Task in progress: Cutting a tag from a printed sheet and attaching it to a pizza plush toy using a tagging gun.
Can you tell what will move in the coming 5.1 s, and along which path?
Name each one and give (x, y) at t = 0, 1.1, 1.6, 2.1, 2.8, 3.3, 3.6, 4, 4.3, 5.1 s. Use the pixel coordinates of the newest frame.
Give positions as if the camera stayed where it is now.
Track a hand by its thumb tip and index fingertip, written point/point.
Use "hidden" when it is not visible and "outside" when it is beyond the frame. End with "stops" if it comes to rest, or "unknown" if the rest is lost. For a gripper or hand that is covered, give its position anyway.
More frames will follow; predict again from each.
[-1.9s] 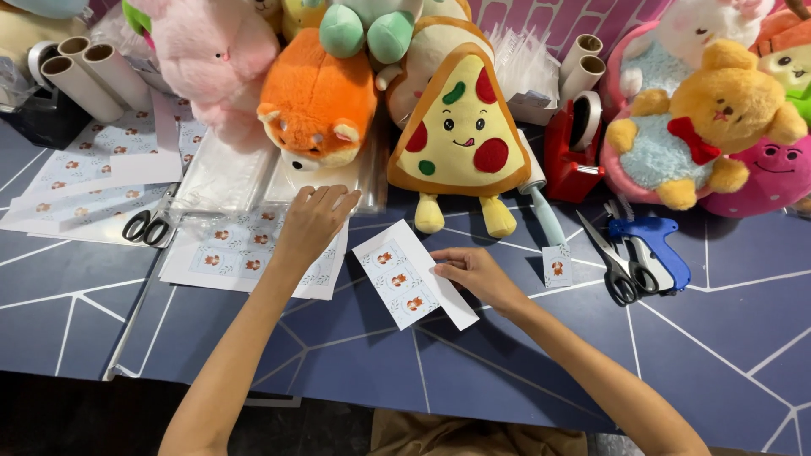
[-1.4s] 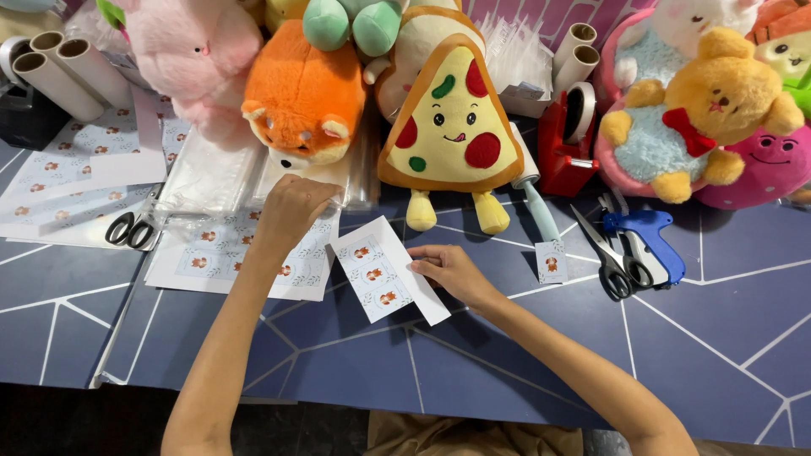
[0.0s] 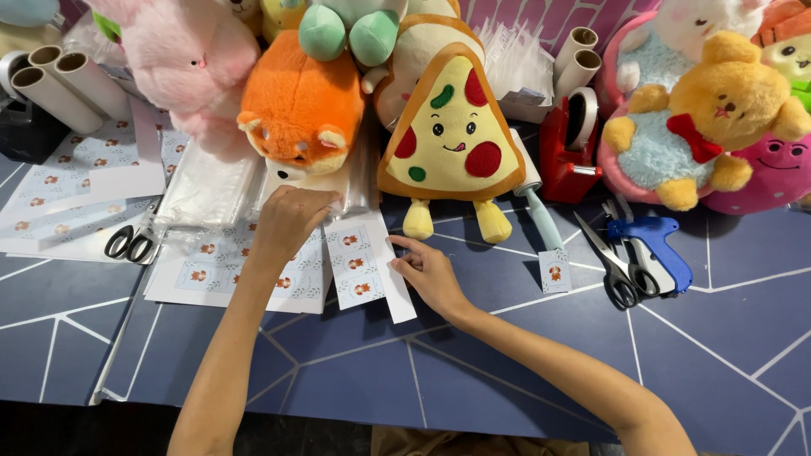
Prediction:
cut piece of printed tag sheet: (365, 262) (421, 284) (381, 273) (363, 250) (362, 248) (361, 243) (350, 234) (348, 239) (350, 240) (366, 242)
left hand: (329, 207)/(336, 196) (359, 215)/(367, 211) (356, 199)/(357, 197) (357, 201)/(358, 201) (355, 200)/(357, 197) (355, 196)/(357, 196) (358, 196)/(358, 196) (363, 211)/(362, 208) (364, 212)/(364, 209) (380, 240)/(373, 215)
right hand: (396, 263)/(393, 240) (454, 280)/(440, 262) (414, 272)/(404, 254) (387, 258)/(380, 232) (384, 283)/(380, 262) (375, 301)/(369, 260) (355, 298)/(356, 247) (357, 294)/(364, 252) (355, 293)/(363, 243) (563, 260)/(557, 244)

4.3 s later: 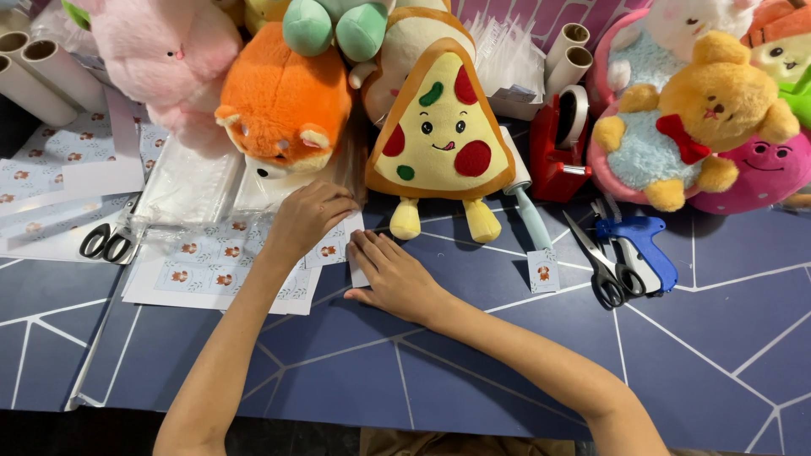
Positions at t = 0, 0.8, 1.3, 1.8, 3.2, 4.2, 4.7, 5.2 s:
small printed paper tag: (542, 271) (542, 271) (547, 269) (569, 259) (626, 237) (526, 192) stops
blue tagging gun: (640, 244) (640, 244) (640, 244) (640, 244) (640, 244) (640, 244) (667, 250) (716, 259)
left hand: (350, 211)/(350, 208) (366, 240)/(359, 214) (376, 236)/(373, 207) (427, 265)/(443, 258) (568, 206)/(576, 194) (530, 184)/(528, 175) (532, 182)/(530, 171) (538, 177)/(529, 181)
right hand: (340, 295)/(348, 244) (550, 262)/(545, 246) (549, 267)/(557, 240) (574, 253)/(591, 222) (641, 231)/(663, 210) (671, 245)/(683, 245) (669, 264)/(689, 261) (727, 276)/(716, 256)

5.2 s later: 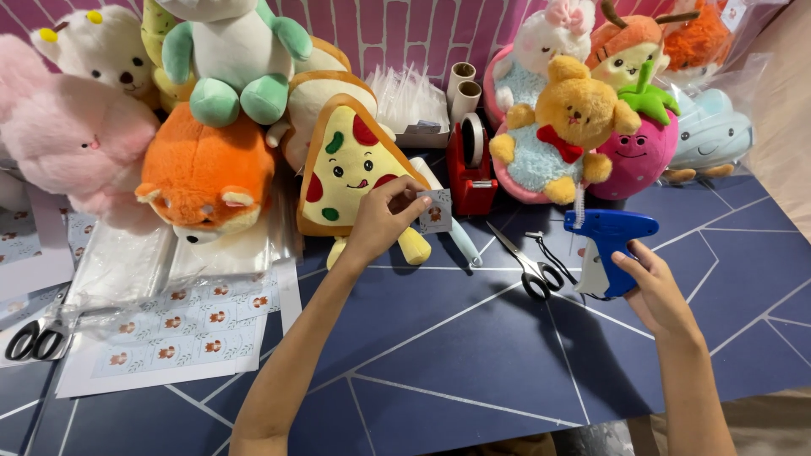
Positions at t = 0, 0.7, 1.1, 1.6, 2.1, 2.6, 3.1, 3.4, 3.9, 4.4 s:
small printed paper tag: (435, 212) (417, 186) (426, 159) (416, 153) (425, 152) (428, 151) (430, 153) stops
blue tagging gun: (608, 241) (593, 144) (549, 144) (492, 184) (467, 189) (467, 186) (470, 187) stops
left hand: (430, 199)/(425, 204) (407, 173)/(407, 171) (422, 149)/(415, 145) (413, 141)/(412, 140) (420, 147)/(420, 141) (426, 147)/(424, 143) (428, 148)/(426, 144) stops
right hand: (613, 253)/(605, 238) (567, 162)/(558, 139) (517, 179)/(509, 164) (463, 202)/(463, 194) (444, 192)/(453, 186) stops

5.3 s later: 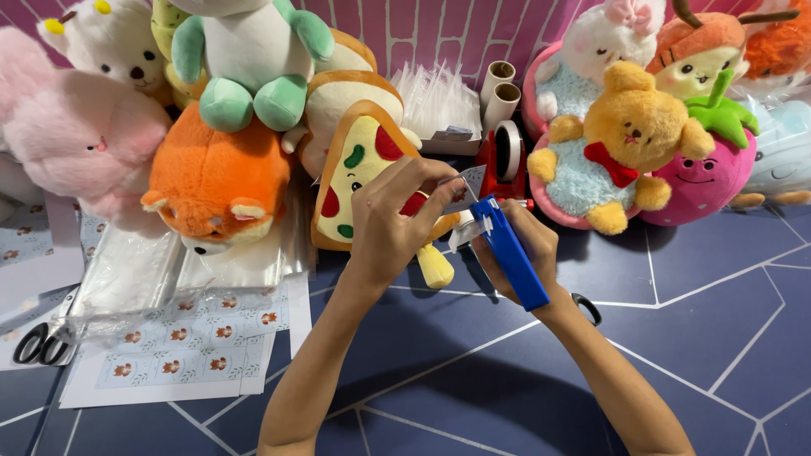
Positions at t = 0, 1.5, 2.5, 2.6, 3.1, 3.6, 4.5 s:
small printed paper tag: (466, 186) (465, 187) (481, 182) (480, 181) (522, 151) (509, 157) (512, 160)
blue tagging gun: (507, 251) (519, 239) (521, 224) (519, 222) (575, 186) (564, 189) (570, 193)
pizza slice plush toy: (369, 184) (369, 184) (369, 184) (369, 184) (380, 189) (386, 201) (437, 225)
left hand: (463, 184)/(462, 178) (463, 196)/(474, 198) (478, 184)/(485, 175) (477, 182)/(482, 171) (360, 122)/(356, 93) (375, 145)/(371, 130) (443, 174)/(441, 168)
right hand: (472, 233)/(480, 223) (472, 233)/(472, 236) (481, 214)/(477, 221) (478, 216)/(476, 220) (535, 173)/(520, 193) (523, 181)/(507, 201) (518, 188)/(506, 191)

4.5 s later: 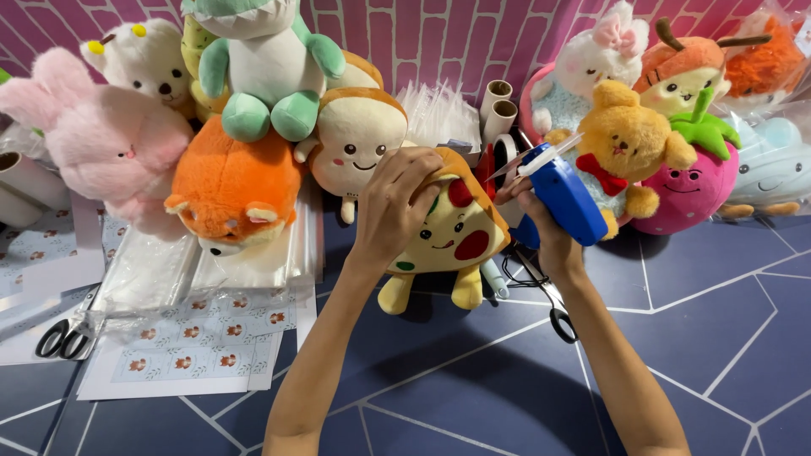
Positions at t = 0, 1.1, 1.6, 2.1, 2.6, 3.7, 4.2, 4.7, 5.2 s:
small printed paper tag: (507, 166) (487, 183) (480, 181) (487, 188) (476, 182) (474, 198) (457, 195) (448, 217) (438, 227)
blue tagging gun: (560, 196) (531, 219) (522, 216) (544, 221) (519, 213) (499, 239) (487, 231) (473, 264) (493, 245)
pizza slice plush toy: (438, 228) (422, 239) (425, 234) (418, 242) (423, 236) (402, 248) (403, 248) (398, 250) (397, 245)
left hand: (444, 178)/(442, 173) (420, 197)/(417, 185) (422, 205)/(416, 185) (423, 193)/(414, 182) (424, 180)/(413, 173) (420, 221)/(414, 186) (413, 210)/(400, 184) (401, 210)/(398, 198) (400, 202)/(395, 192)
right hand: (512, 191)/(502, 195) (490, 212)/(483, 211) (488, 214)/(483, 211) (490, 218)/(481, 215) (472, 207)/(464, 207) (463, 224)/(459, 213) (448, 222)/(444, 215) (447, 248)/(463, 233) (450, 252)/(447, 261)

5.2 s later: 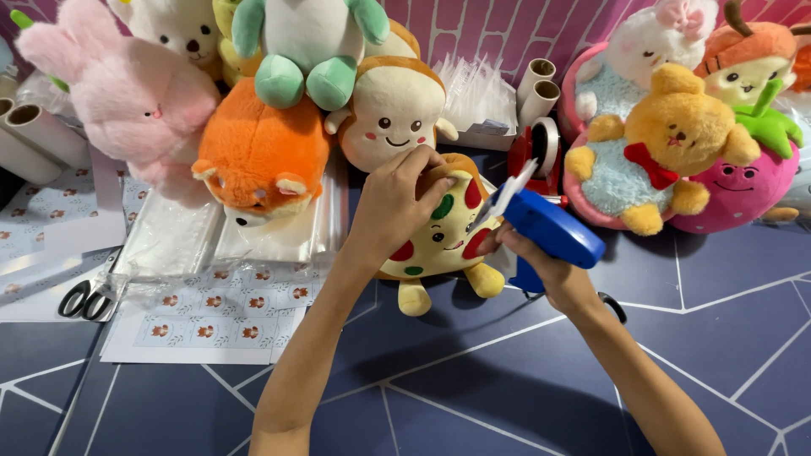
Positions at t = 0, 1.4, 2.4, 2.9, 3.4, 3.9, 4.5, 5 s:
small printed paper tag: (487, 209) (473, 200) (474, 196) (471, 189) (476, 182) (477, 181) stops
blue tagging gun: (546, 232) (497, 244) (491, 242) (491, 233) (489, 229) (491, 224) stops
left hand: (446, 180)/(442, 169) (448, 182)/(444, 171) (457, 194)/(459, 184) (447, 190)/(455, 185) (451, 186)/(470, 160) (455, 181)/(476, 171) stops
right hand: (500, 235)/(492, 245) (475, 237)/(485, 213) (476, 229)/(487, 214) (479, 216)/(486, 204) (478, 211)/(485, 197) (481, 212)/(485, 197) (476, 213)/(494, 197) (483, 212)/(501, 209)

